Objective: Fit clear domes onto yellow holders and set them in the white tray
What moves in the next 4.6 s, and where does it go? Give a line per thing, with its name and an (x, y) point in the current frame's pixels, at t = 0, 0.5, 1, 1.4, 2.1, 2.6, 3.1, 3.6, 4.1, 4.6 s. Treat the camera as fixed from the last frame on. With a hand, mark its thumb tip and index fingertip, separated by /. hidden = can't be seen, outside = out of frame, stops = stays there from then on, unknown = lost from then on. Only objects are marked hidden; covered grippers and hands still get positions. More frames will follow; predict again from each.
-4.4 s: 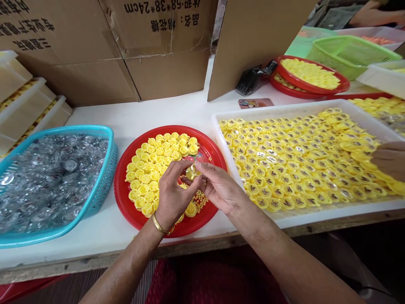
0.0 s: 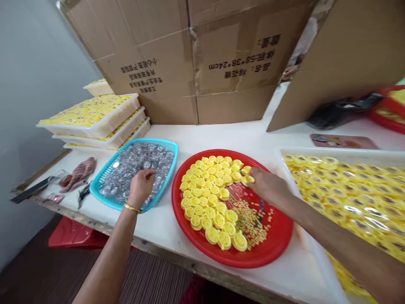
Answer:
yellow round holder: (249, 179) (243, 196) (251, 203) (262, 206) (270, 208) (258, 210) (274, 206) (277, 208) (269, 212) (270, 211)
left hand: (153, 175)/(156, 173) (164, 176)/(163, 179) (165, 175)/(167, 175) (161, 173)/(161, 170) (246, 206)/(247, 211) (255, 202)/(264, 208) (250, 213)/(248, 213) (255, 222)/(253, 223) (264, 205)/(271, 210) (266, 205)/(278, 210)
right hand: (248, 182)/(248, 177) (241, 198)/(245, 192) (248, 208)/(249, 197) (258, 208)/(260, 199) (267, 213)/(267, 203) (256, 215)/(254, 203) (267, 207)/(274, 203) (269, 209)/(275, 204) (261, 210)/(262, 204) (260, 209)/(261, 204)

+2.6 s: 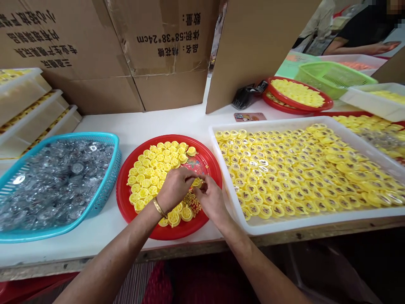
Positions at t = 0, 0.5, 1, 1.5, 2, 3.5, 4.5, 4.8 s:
yellow round holder: (197, 182) (207, 176) (210, 176) (205, 181) (205, 180) (192, 180) (199, 182) (196, 182)
clear plastic dome: hidden hidden hidden hidden hidden (158, 169) (195, 179) (189, 177)
left hand: (194, 177)/(201, 179) (195, 187)/(194, 188) (199, 193)/(198, 194) (200, 177)/(206, 179) (201, 176)/(210, 178) (161, 169)/(160, 171) (196, 181)/(197, 175) (195, 177)/(191, 176)
right hand: (197, 187)/(195, 178) (202, 178)/(208, 173) (205, 179)/(210, 174) (199, 182)/(201, 176) (199, 181)/(200, 177) (191, 182)/(195, 175) (196, 186)/(194, 174) (191, 187)/(192, 176)

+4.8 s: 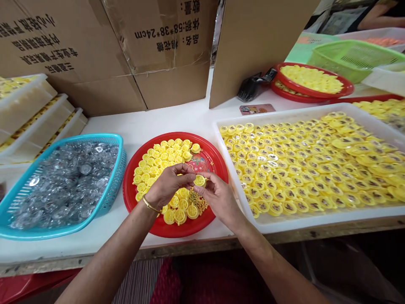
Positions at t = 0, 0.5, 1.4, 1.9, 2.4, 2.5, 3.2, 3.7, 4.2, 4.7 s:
clear plastic dome: (192, 176) (185, 169) (181, 166) (185, 168) (187, 168) (187, 168) (189, 170) (198, 179) (196, 180) (201, 178)
left hand: (198, 175)/(194, 174) (188, 164)/(188, 163) (182, 174)/(182, 155) (184, 176)/(189, 159) (188, 175)/(191, 159) (188, 174)/(189, 159) (189, 174)/(193, 166) (200, 177)/(199, 173) (198, 178)/(196, 174) (202, 179)/(199, 184)
right hand: (195, 185)/(196, 174) (197, 184)/(198, 173) (198, 182)/(199, 172) (196, 183)/(197, 172) (194, 188)/(193, 177) (196, 189)/(194, 178) (196, 187)/(196, 174) (198, 185)/(195, 173) (194, 186)/(192, 173) (202, 180)/(201, 167)

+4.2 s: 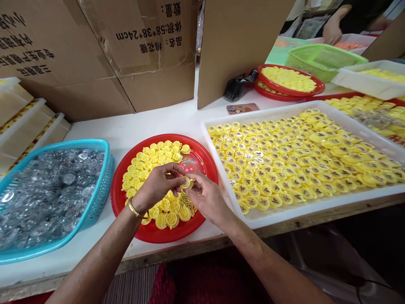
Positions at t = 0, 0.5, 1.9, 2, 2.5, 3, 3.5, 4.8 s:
yellow round holder: hidden hidden hidden hidden hidden (177, 156) (184, 177) (192, 185)
clear plastic dome: hidden hidden hidden hidden hidden (91, 184) (112, 180) (189, 183)
left hand: (188, 179)/(185, 176) (191, 181)/(189, 186) (180, 182)/(181, 181) (173, 181)/(175, 180) (92, 187)/(93, 185) (93, 186)/(96, 184) (112, 177)/(115, 177) (190, 189)/(188, 180)
right hand: (184, 188)/(182, 175) (191, 181)/(190, 168) (248, 114)/(252, 112) (248, 114)/(251, 114) (184, 159)/(181, 156) (177, 160)/(177, 152) (185, 181)/(181, 172) (192, 189)/(186, 175)

